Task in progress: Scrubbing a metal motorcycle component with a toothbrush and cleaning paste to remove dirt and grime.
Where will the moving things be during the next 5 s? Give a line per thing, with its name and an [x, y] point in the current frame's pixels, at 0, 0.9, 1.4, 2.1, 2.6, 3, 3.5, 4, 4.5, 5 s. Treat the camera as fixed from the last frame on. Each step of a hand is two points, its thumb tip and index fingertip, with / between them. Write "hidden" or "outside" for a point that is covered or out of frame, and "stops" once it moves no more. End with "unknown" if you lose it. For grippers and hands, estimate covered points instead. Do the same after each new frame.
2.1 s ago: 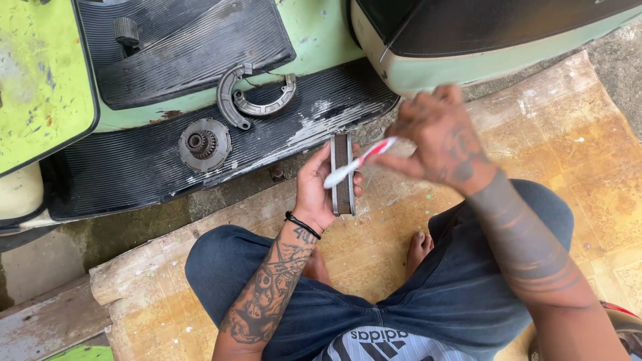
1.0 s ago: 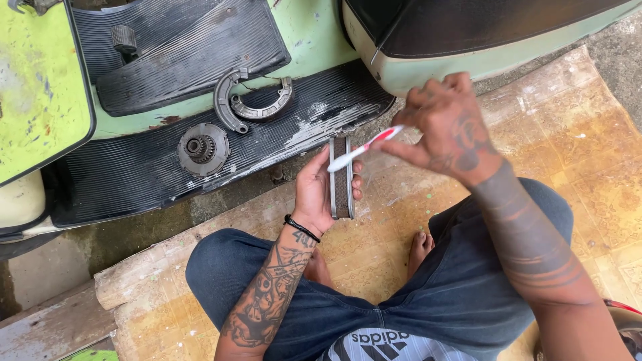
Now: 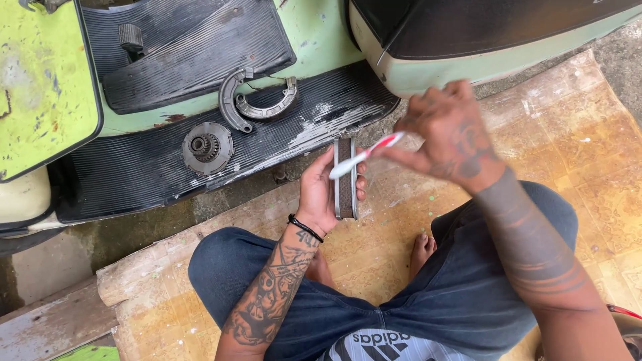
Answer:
red and white toothbrush: [373, 150] [366, 168] [371, 155] [372, 152] [373, 156] [367, 170] [380, 148] [370, 171] [373, 156] [371, 165]
right hand: [370, 156]/[395, 131] [366, 169]/[385, 146] [369, 158]/[392, 135] [371, 156]/[395, 134] [372, 160]/[398, 137] [366, 177]/[390, 152] [378, 155]/[405, 128] [370, 179]/[392, 151] [375, 164]/[392, 142] [374, 174]/[389, 147]

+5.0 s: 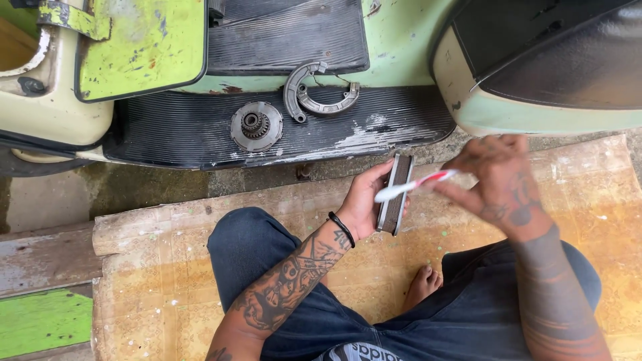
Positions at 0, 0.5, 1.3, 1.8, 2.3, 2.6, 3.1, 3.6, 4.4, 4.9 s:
oval metal air filter: [395, 194] [393, 191] [390, 190] [386, 185] [389, 186] [388, 188] [387, 189] [387, 189] [386, 189] [378, 182]
red and white toothbrush: [422, 183] [429, 174] [426, 175] [426, 182] [429, 189] [438, 181] [467, 155] [456, 163] [422, 191] [422, 186]
left hand: [388, 162]/[410, 171] [384, 160]/[408, 168] [381, 156]/[411, 167] [375, 152]/[401, 158] [385, 162]/[400, 161] [388, 165]/[401, 159] [389, 163]/[404, 156] [385, 165]/[401, 152] [381, 161]/[399, 162] [370, 148]/[394, 161]
right hand: [425, 192]/[443, 170] [430, 181]/[451, 167] [428, 181]/[452, 165] [428, 191]/[444, 169] [429, 201]/[447, 166] [437, 187]/[460, 158] [460, 159]/[490, 136] [451, 170]/[476, 142] [421, 197]/[442, 167] [424, 199]/[442, 167]

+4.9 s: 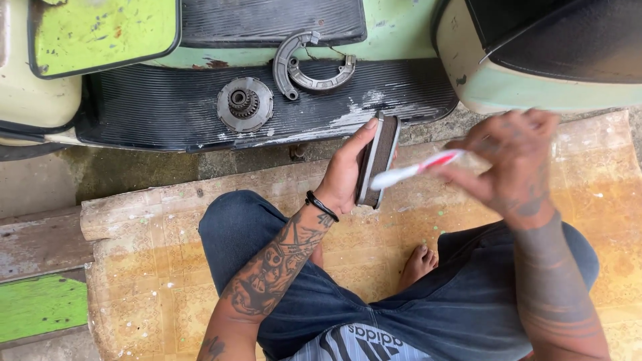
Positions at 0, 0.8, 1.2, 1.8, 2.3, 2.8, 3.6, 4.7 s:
oval metal air filter: [377, 161] [381, 163] [383, 165] [386, 167] [386, 169] stops
red and white toothbrush: [424, 165] [435, 156] [416, 176] [442, 149] [409, 187] [443, 146] stops
left hand: [369, 124]/[395, 139] [371, 126]/[395, 139] [377, 128]/[398, 142] [381, 132]/[399, 144] [380, 132]/[401, 145] stops
right hand: [426, 180]/[446, 145] [434, 163]/[457, 132] [417, 184]/[434, 151] [442, 159]/[463, 128] [416, 192]/[433, 165] [445, 152]/[467, 130] [443, 155]/[467, 125] [440, 155]/[464, 127]

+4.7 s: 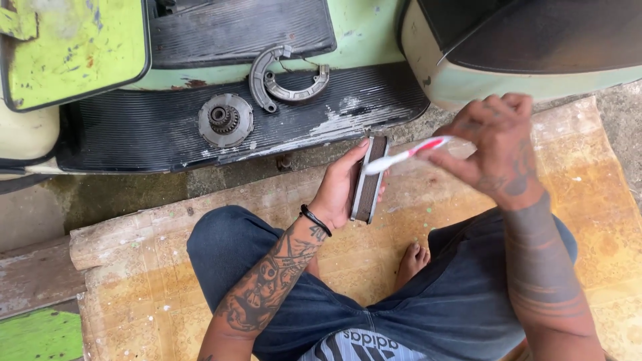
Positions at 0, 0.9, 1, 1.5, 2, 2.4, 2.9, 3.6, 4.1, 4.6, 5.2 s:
red and white toothbrush: [414, 151] [391, 190] [418, 151] [389, 189] [406, 164] [412, 157] [387, 193] [390, 191] [417, 156] [386, 191] [416, 155]
right hand: [415, 160]/[435, 132] [394, 194]/[408, 169] [417, 159]/[439, 137] [390, 192]/[409, 170] [409, 168]/[428, 145] [416, 161]/[437, 138] [389, 195]/[407, 171] [391, 194]/[410, 171] [417, 160]/[441, 135] [385, 195]/[405, 168] [414, 159]/[438, 131]

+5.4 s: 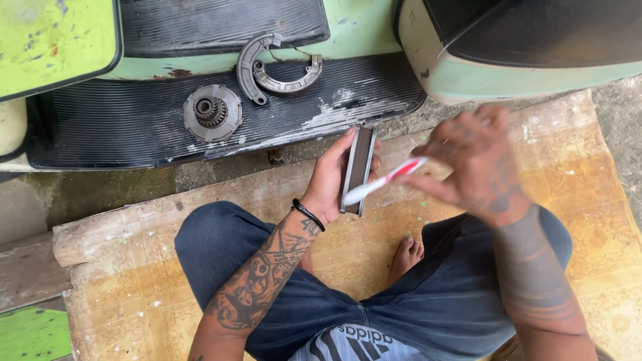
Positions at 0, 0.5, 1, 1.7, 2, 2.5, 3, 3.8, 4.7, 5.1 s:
red and white toothbrush: [391, 176] [409, 156] [382, 187] [386, 180] [386, 180] [413, 150] [392, 181] [405, 159] [389, 175] [389, 173]
right hand: [392, 181]/[412, 151] [405, 163]/[431, 131] [385, 191]/[404, 162] [386, 188]/[406, 156] [388, 181]/[407, 159] [410, 154]/[435, 128] [391, 184]/[411, 159] [404, 164]/[426, 136] [392, 179]/[412, 155] [389, 180]/[412, 155]

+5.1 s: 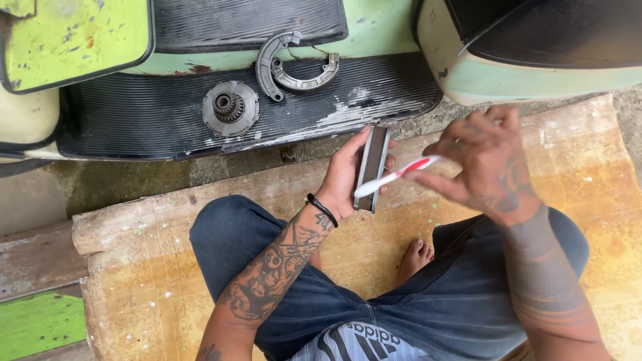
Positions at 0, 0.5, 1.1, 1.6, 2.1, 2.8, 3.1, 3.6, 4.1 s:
red and white toothbrush: [403, 171] [431, 142] [414, 155] [416, 157] [408, 164] [399, 171] [388, 176] [418, 153] [420, 156]
right hand: [403, 179]/[426, 154] [431, 148]/[457, 124] [415, 160]/[439, 136] [415, 160]/[442, 140] [412, 166]/[433, 146] [400, 174]/[427, 158] [390, 179]/[415, 166] [417, 154]/[443, 145] [419, 157]/[444, 146]

